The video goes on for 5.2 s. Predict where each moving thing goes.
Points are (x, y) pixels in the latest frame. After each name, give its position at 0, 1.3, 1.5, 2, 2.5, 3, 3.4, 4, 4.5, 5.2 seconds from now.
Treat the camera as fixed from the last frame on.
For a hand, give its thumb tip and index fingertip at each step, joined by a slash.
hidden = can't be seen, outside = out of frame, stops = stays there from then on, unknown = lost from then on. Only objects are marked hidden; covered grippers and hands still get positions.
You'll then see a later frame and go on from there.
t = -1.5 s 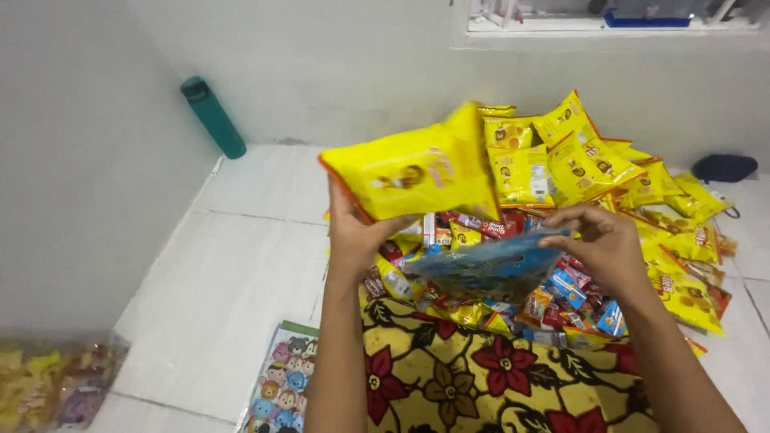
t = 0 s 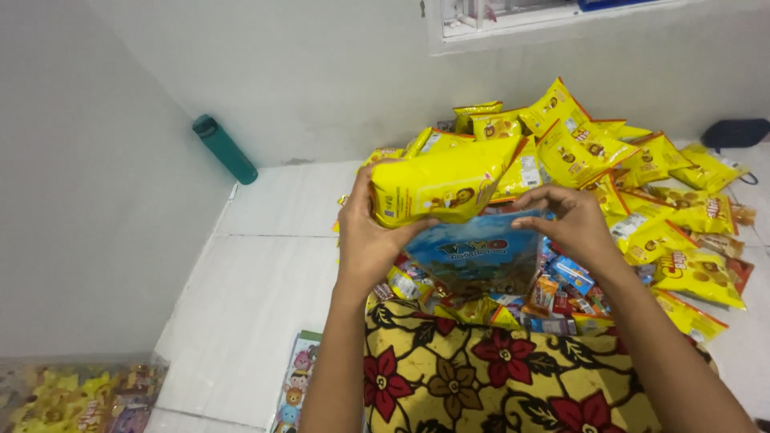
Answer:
yellow snack packet: (443, 184) (453, 167) (437, 162) (458, 173) (433, 176) (412, 184) (464, 197) (491, 198) hidden hidden
blue Tayo gift bag: (478, 255) (486, 251) (481, 253) (485, 254) (484, 252) (486, 248) (489, 251) (494, 245) (485, 236) (495, 222)
left hand: (440, 219)/(396, 159) (454, 213)/(409, 155) (446, 211)/(396, 159) (461, 218)/(415, 163) (442, 217)/(394, 177) (419, 224)/(375, 173) (438, 221)/(445, 161) (461, 216)/(479, 172) (437, 202)/(422, 168) (478, 274)/(467, 260)
right hand: (514, 226)/(514, 202) (519, 214)/(519, 202) (516, 214)/(522, 207) (518, 217)/(526, 211) (519, 216)/(528, 205) (523, 209)/(531, 201) (529, 203)/(536, 196) (539, 180)/(543, 179) (542, 173)/(548, 173) (500, 280)/(512, 259)

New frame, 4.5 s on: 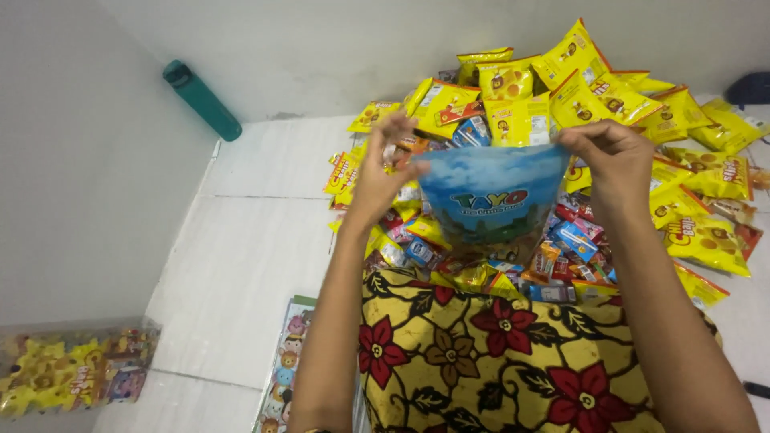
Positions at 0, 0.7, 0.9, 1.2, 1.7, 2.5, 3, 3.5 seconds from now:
blue Tayo gift bag: (490, 206) (497, 187) (497, 177) (492, 180) (496, 181) (498, 184) (379, 158) (169, 242)
left hand: (438, 167)/(422, 126) (477, 242)/(466, 226) (482, 227)/(471, 214) (484, 225)/(467, 204) (480, 218)/(467, 209) (476, 218)/(469, 211) (370, 189)/(360, 188) (165, 269)/(168, 282)
right hand: (559, 134)/(565, 134) (499, 248)/(513, 226) (503, 238)/(516, 220) (510, 222)/(522, 208) (513, 219)/(526, 211) (529, 217)/(537, 217) (547, 207)/(536, 202) (456, 242)/(451, 238)

